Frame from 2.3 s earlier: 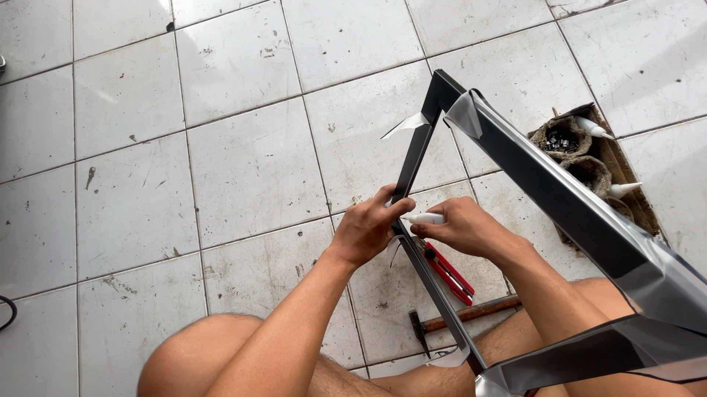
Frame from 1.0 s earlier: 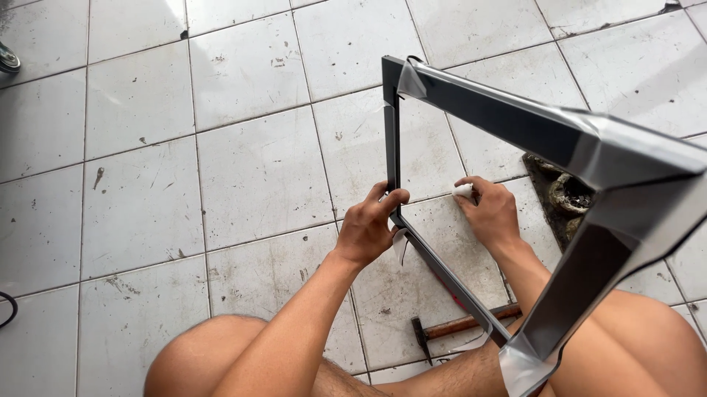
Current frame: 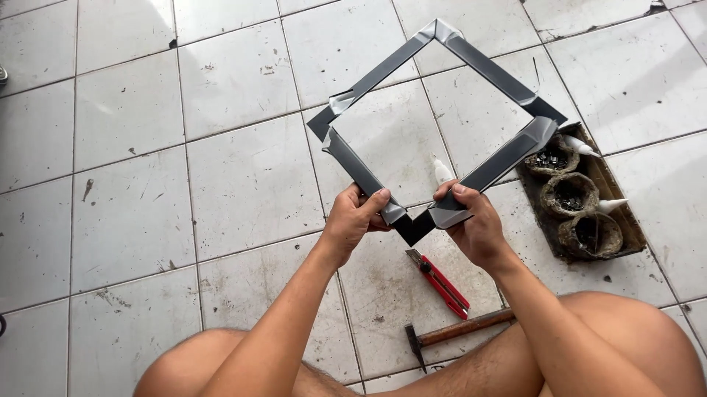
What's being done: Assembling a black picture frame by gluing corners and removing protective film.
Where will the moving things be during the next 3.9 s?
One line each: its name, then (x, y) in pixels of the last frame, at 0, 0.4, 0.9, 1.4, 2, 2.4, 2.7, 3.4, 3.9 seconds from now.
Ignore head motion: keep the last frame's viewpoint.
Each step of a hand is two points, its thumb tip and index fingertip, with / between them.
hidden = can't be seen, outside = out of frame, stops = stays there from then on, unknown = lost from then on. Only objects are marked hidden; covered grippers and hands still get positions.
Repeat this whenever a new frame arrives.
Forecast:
black picture frame: (433, 130) (431, 128) (431, 125) (368, 117) (255, 186) (253, 196) (253, 189) (257, 186) (243, 187)
small white glue bottle: (443, 172) (443, 172) (443, 172) (443, 172) (443, 172) (443, 172) (443, 172) (443, 172) (437, 197)
left hand: (385, 191)/(382, 196) (385, 193)/(379, 198) (386, 192)/(378, 197) (394, 200)/(382, 194) (371, 191)/(377, 165) (368, 188)/(379, 158) (363, 191)/(377, 162) (365, 193)/(380, 164) (352, 189)/(368, 159)
right hand: (458, 187)/(440, 195) (454, 188)/(438, 198) (452, 189)/(437, 198) (394, 215)/(418, 227) (397, 209)/(390, 193) (409, 199)/(389, 201) (394, 219)/(384, 205) (445, 178)/(445, 151) (431, 210)/(441, 195)

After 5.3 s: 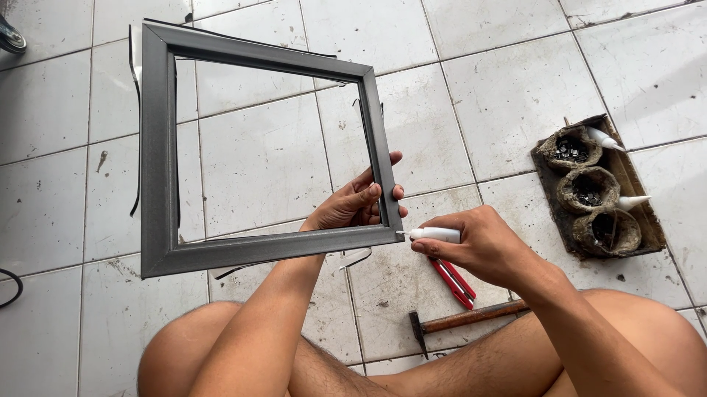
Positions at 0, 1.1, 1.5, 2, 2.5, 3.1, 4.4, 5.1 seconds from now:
black picture frame: (267, 152) (270, 149) (258, 123) (429, 81) (433, 107) (486, 118) (384, 113) (418, 92)
small white glue bottle: (435, 235) (437, 235) (501, 163) (499, 162) stops
left hand: (379, 182)/(396, 155) (379, 181)/(396, 155) (367, 165)/(372, 152) (393, 174)/(384, 175) (408, 180)/(394, 187) (389, 158)/(414, 156) (338, 145)/(354, 157) (391, 170)/(408, 180)
right hand: (420, 250)/(415, 240) (423, 250)/(419, 242) (491, 166)/(497, 160) (493, 167)/(473, 145) (473, 167)/(455, 181) (411, 195)/(403, 188) (446, 183)/(446, 211) (472, 161)/(450, 167)

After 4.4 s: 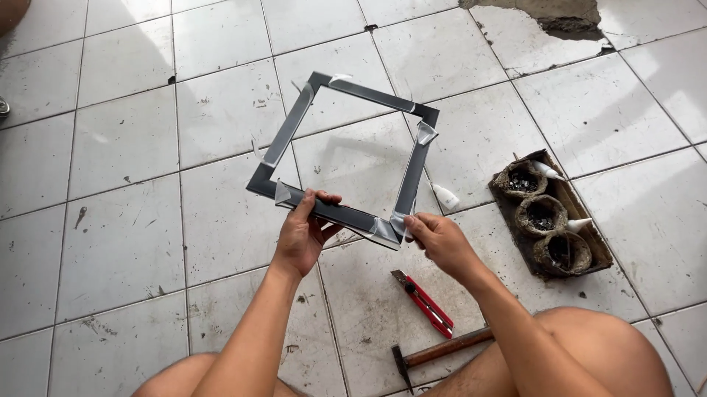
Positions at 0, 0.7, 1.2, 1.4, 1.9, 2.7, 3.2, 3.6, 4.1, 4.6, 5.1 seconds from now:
black picture frame: (347, 158) (375, 139) (403, 124) (396, 125) (415, 126) (449, 193) (475, 219) (480, 224) (489, 243) (492, 253) (494, 256)
small white glue bottle: (445, 196) (445, 196) (445, 196) (445, 196) (445, 196) (445, 196) (445, 190) (421, 244) (392, 249) stops
left hand: (307, 188)/(322, 198) (355, 209)/(373, 216) (361, 202)/(345, 194) (357, 203)/(352, 198) (354, 202)/(343, 182) (370, 236)/(361, 220) (364, 243)/(367, 226) (366, 244)/(369, 226) (367, 248)/(375, 232) stops
right hand: (407, 217)/(410, 242) (426, 196)/(408, 202) (423, 202)/(407, 204) (418, 207)/(402, 209) (400, 221)/(389, 222) (390, 260)/(376, 228) (444, 198)/(456, 189) (417, 251)/(421, 244) (391, 259)/(397, 251) (391, 257)/(398, 249) (387, 254)/(398, 251)

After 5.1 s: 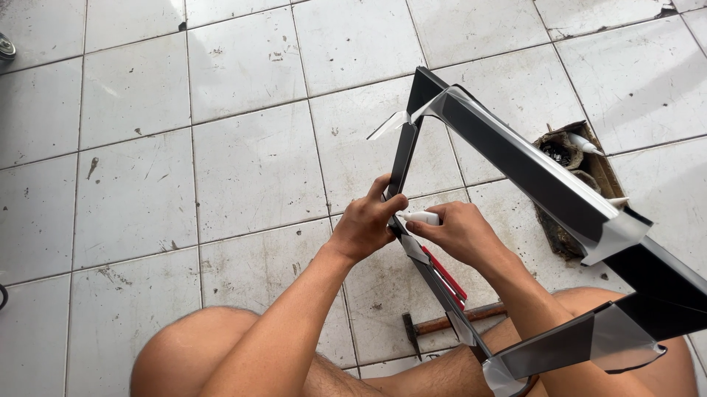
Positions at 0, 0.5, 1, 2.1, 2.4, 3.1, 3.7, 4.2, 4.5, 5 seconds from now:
black picture frame: (521, 237) (522, 238) (521, 237) (441, 131) (302, 150) (241, 208) (458, 120) (456, 131) (443, 137) (440, 144)
small white glue bottle: (422, 218) (421, 219) (422, 219) (488, 187) (488, 187) (488, 187) (488, 187) hidden hidden hidden
left hand: (388, 220)/(399, 208) (389, 220)/(400, 208) (389, 221)/(399, 209) (399, 221)/(393, 193) (406, 207)/(380, 192) (415, 210)/(383, 187) (420, 229)/(398, 185) (383, 184)/(377, 175) (386, 183)/(379, 178) (432, 206)/(387, 178)
right hand: (410, 228)/(421, 226) (410, 227)/(420, 229) (411, 228)/(420, 233) (437, 212)/(435, 186) (424, 226)/(414, 188) (442, 211)/(440, 182) (413, 216)/(404, 214) (451, 190)/(433, 201) (456, 184)/(441, 197) (456, 182)/(443, 193)

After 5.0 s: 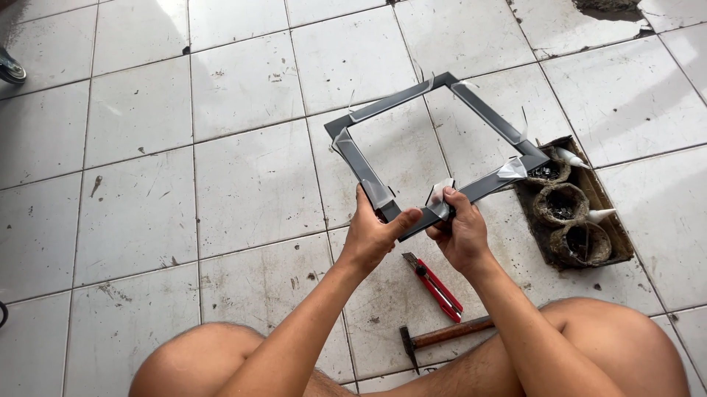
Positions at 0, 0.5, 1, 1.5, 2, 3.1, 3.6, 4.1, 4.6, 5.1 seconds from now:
black picture frame: (431, 152) (426, 156) (408, 129) (405, 127) (411, 127) (416, 128) (415, 131) (410, 133) stops
left hand: (425, 212)/(381, 186) (378, 187)/(366, 184) (386, 193)/(382, 177) (380, 210)/(369, 172) (389, 212)/(372, 173) (403, 207)/(373, 188) (392, 220)/(378, 182) (392, 224)/(377, 182) (387, 216)/(378, 178) (386, 218)/(376, 178)
right hand: (448, 188)/(436, 200) (447, 188)/(437, 200) (458, 166)/(452, 185) (456, 172)/(443, 181) (460, 175)/(443, 183) (448, 175)/(444, 188) (455, 174)/(443, 185) (456, 178)/(442, 184) stops

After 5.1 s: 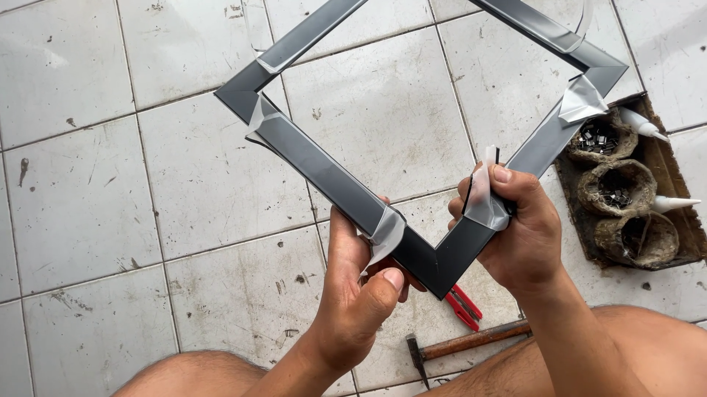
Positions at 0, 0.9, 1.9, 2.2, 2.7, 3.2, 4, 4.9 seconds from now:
black picture frame: (423, 110) (389, 129) (376, 142) (377, 142) (378, 142) (399, 120) (422, 160) outside
left hand: (391, 281)/(375, 192) (393, 259)/(382, 206) (402, 261)/(392, 217) (400, 258)/(390, 216) (400, 257)/(392, 212) (397, 257)/(390, 217) (274, 218)/(316, 220) outside
right hand: (506, 178)/(482, 184) (489, 171)/(465, 183) (485, 170)/(460, 181) (485, 170)/(460, 181) (483, 170)/(461, 179) (492, 171)/(465, 179) (471, 228)/(454, 240) outside

